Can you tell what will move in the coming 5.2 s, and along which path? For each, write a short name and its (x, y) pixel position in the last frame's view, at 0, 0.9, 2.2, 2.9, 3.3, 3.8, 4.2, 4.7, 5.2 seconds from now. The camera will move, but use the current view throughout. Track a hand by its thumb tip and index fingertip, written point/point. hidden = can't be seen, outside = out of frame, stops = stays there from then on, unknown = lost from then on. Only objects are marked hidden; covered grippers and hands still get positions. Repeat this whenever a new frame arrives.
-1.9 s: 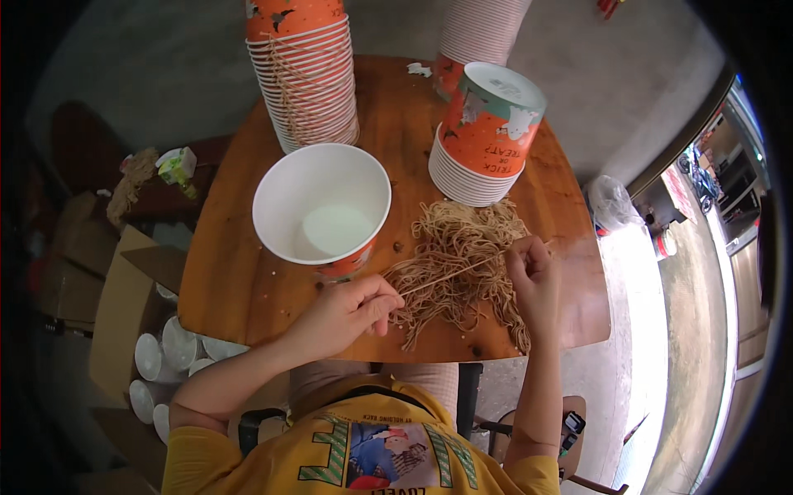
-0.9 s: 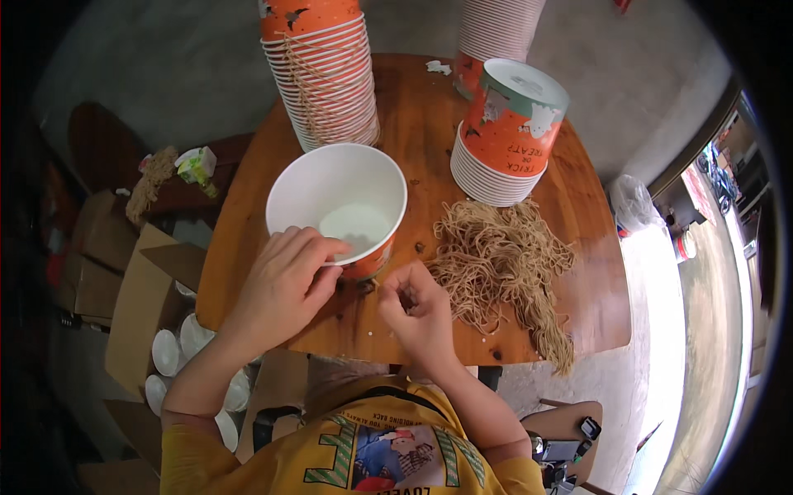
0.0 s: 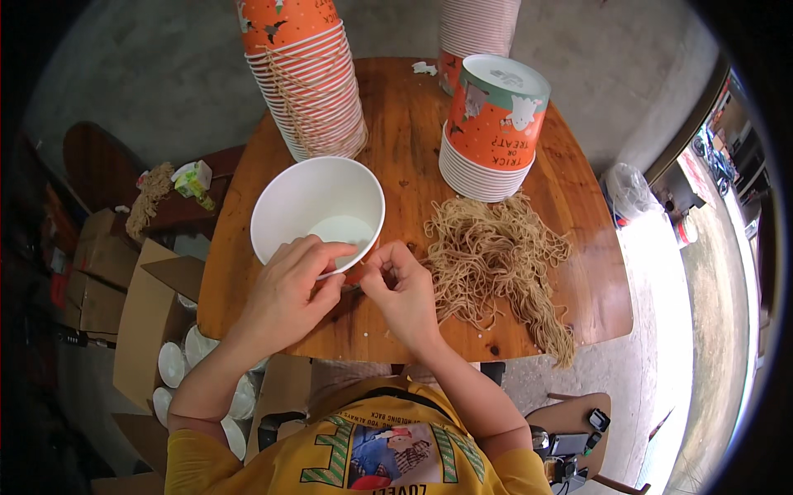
orange paper bucket with white inside: (320, 220) (312, 210) (285, 196) stops
strand of tan twine: (368, 265) (363, 256) (382, 217) (384, 232) (376, 239) (378, 224) (373, 226) (372, 230) (380, 221)
left hand: (333, 278)/(350, 251) (346, 242)/(343, 244) (379, 234)/(379, 239) (376, 225)/(379, 233) (372, 231)/(379, 223) (367, 227)/(374, 209) (358, 230)/(363, 216) (357, 227)/(357, 220) (363, 228)/(361, 215)
right hand: (365, 271)/(373, 272) (371, 261)/(378, 262) (382, 208)/(381, 200) (376, 252)/(384, 243) (386, 250)/(390, 242) (380, 232)/(387, 224) (374, 235)/(384, 230) (372, 237)/(380, 232) (376, 228)/(381, 228)

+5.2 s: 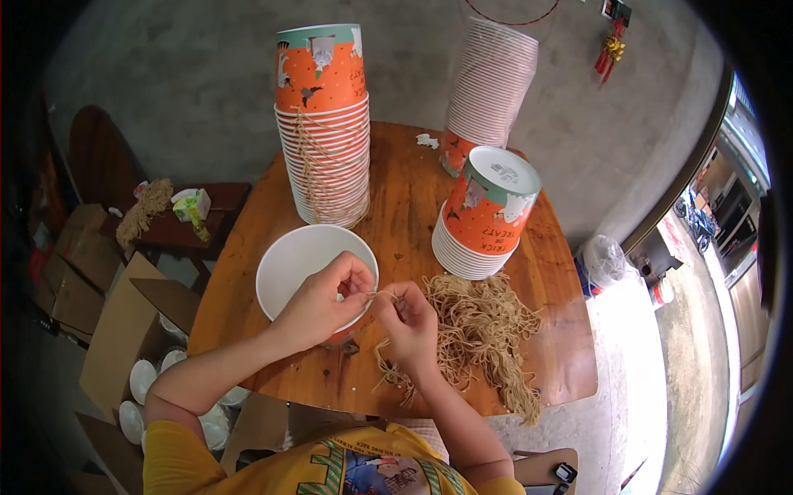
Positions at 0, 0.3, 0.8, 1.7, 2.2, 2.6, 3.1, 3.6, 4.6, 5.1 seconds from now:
orange paper bucket with white inside: (316, 271) (316, 271) (316, 271) (316, 271) (316, 271) (316, 271) (313, 276) (317, 269) (327, 272) (339, 270)
strand of tan twine: (379, 293) (379, 299) (381, 296) (382, 300) (374, 311) (368, 319) (364, 329) (334, 356) (323, 363) (322, 360)
left hand: (365, 298)/(364, 286) (370, 298)/(368, 282) (374, 296)/(369, 283) (374, 306)/(379, 285) (366, 295)/(362, 292) (365, 292)/(360, 292) (349, 329)/(339, 309) (312, 338)/(310, 333) (316, 312)/(324, 317) (316, 308)/(322, 308)
right hand: (375, 299)/(379, 299) (379, 301)/(381, 302) (390, 306)/(394, 298) (387, 308)/(391, 304) (378, 313)/(379, 317) (370, 322)/(370, 326) (366, 338)/(364, 340) (338, 381)/(336, 375) (331, 397)/(329, 387) (330, 394)/(332, 387)

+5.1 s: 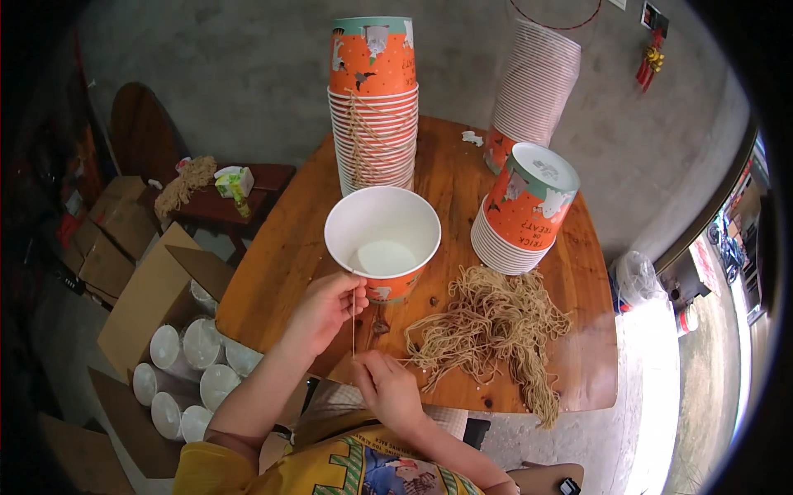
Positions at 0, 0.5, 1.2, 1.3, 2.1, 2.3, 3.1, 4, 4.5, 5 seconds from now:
orange paper bucket with white inside: (383, 243) (383, 232) (381, 258) (381, 258) (381, 258) (381, 258) (381, 258) (385, 255) (395, 256) (396, 255)
strand of tan twine: (353, 334) (368, 378) (395, 254) (405, 241) (412, 262) (423, 267) (413, 266) (408, 249) (422, 251) (420, 253)
left hand: (354, 282)/(360, 283) (412, 279)/(405, 253) (310, 261)/(316, 244) (331, 277)/(336, 259) (450, 310)/(451, 290) (449, 317)/(449, 317) (409, 312)/(400, 304) (374, 291)/(393, 271) (384, 292)/(402, 277) (391, 291)/(406, 271)
right hand: (355, 370)/(358, 363) (379, 431)/(379, 417) (471, 250)/(445, 260) (487, 228)/(460, 234) (476, 285)/(448, 277) (483, 289)/(456, 282) (417, 321)/(421, 309) (412, 315)/(419, 310) (416, 315)/(427, 309) (427, 304)/(439, 299)

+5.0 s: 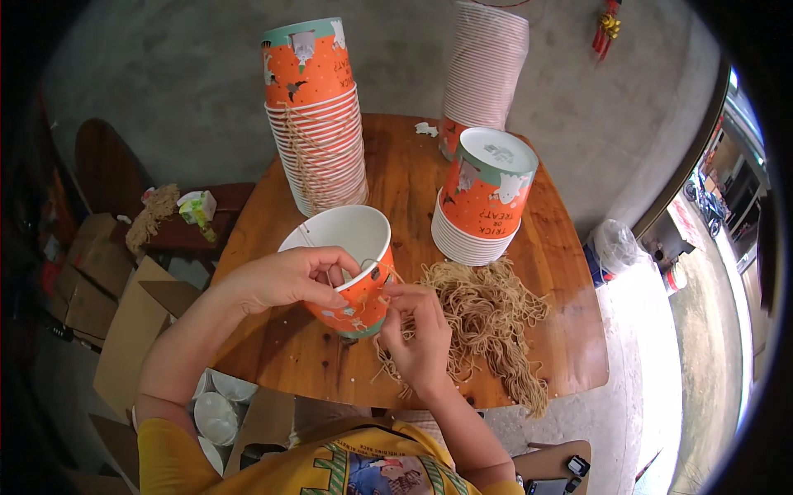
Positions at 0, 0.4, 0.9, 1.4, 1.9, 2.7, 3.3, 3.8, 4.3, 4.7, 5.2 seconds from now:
orange paper bucket with white inside: (342, 269) (339, 270) (339, 270) (335, 275) (331, 282) stops
strand of tan twine: (370, 261) (374, 261) (377, 260) (389, 267) (383, 283) (379, 279) (362, 267) (319, 265) (312, 264) (321, 265) (320, 269)
left hand: (345, 304)/(360, 281) (350, 311)/(368, 277) (351, 314)/(374, 276) (366, 303)/(381, 291) (359, 279)/(357, 277) (376, 291)/(380, 290) (391, 304)/(392, 309) (385, 296)/(390, 300) (375, 294)/(384, 285) (380, 302)/(383, 289) (383, 312)/(385, 299)
right hand: (387, 312)/(396, 305) (380, 302)/(392, 297) (381, 299)/(392, 294) (378, 302)/(387, 294) (397, 300)/(400, 294) (395, 285)/(390, 277) (409, 281)/(406, 273) (393, 314)/(401, 303) (392, 318)/(386, 304) (392, 307)/(400, 298) (397, 310)/(408, 305)

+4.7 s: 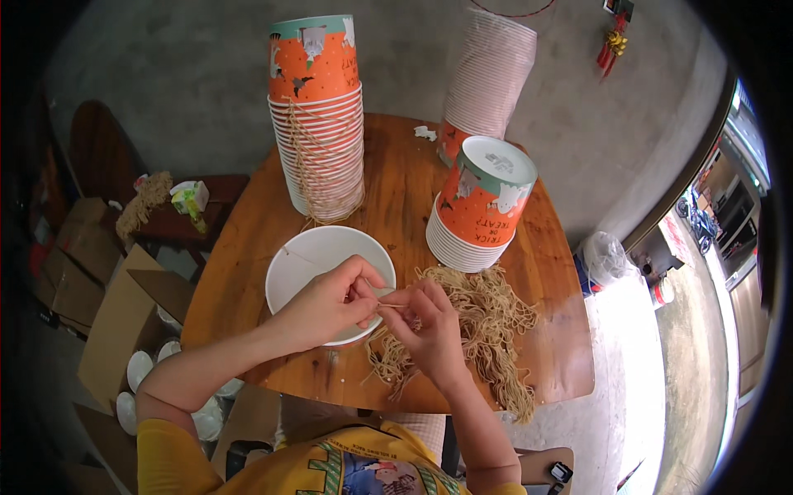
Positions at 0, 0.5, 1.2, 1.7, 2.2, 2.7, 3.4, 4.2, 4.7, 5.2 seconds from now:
left hand: (374, 305)/(377, 292) (376, 315)/(379, 303) (377, 310)/(371, 300) (380, 307)/(379, 288) (382, 310)/(386, 290) (381, 310)/(388, 289) (376, 310)/(378, 299) (372, 321)/(371, 310) stops
right hand: (386, 311)/(393, 303) (390, 314)/(402, 309) (391, 320)/(397, 313) (395, 308)/(401, 299) (393, 317)/(396, 307) (394, 315)/(401, 309) (390, 321)/(396, 318) (389, 327)/(397, 322) (382, 329)/(393, 313) (385, 325)/(393, 314)

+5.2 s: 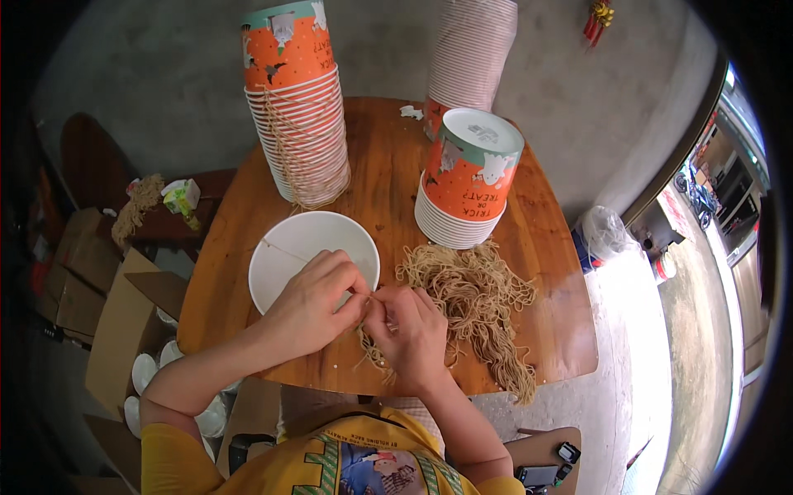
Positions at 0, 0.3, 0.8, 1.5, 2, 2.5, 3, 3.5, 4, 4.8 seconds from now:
orange paper bucket with white inside: (313, 265) (313, 265) (313, 265) (313, 265) (313, 265) (313, 265) (313, 265) (308, 265) (303, 272) (335, 267)
strand of tan twine: (294, 256) (291, 258) (296, 258) (307, 256) (292, 257) (290, 257) (289, 258) (296, 258) (323, 263) (330, 266)
left hand: (359, 297)/(355, 292) (356, 296)/(354, 291) (361, 295)/(361, 288) (367, 299)/(363, 296) (367, 296)/(363, 290) (365, 293)/(361, 287) (362, 294)/(361, 288) (362, 309)/(367, 296) (323, 337)/(320, 322) (324, 284)/(319, 281)
right hand: (373, 307)/(381, 294) (374, 312)/(391, 296) (380, 311)/(391, 301) (381, 312)/(391, 295) (386, 312)/(390, 302) (383, 314)/(397, 298) (385, 309)/(392, 299) (383, 310)/(390, 304) (391, 323)/(396, 310) (336, 265)/(340, 256)

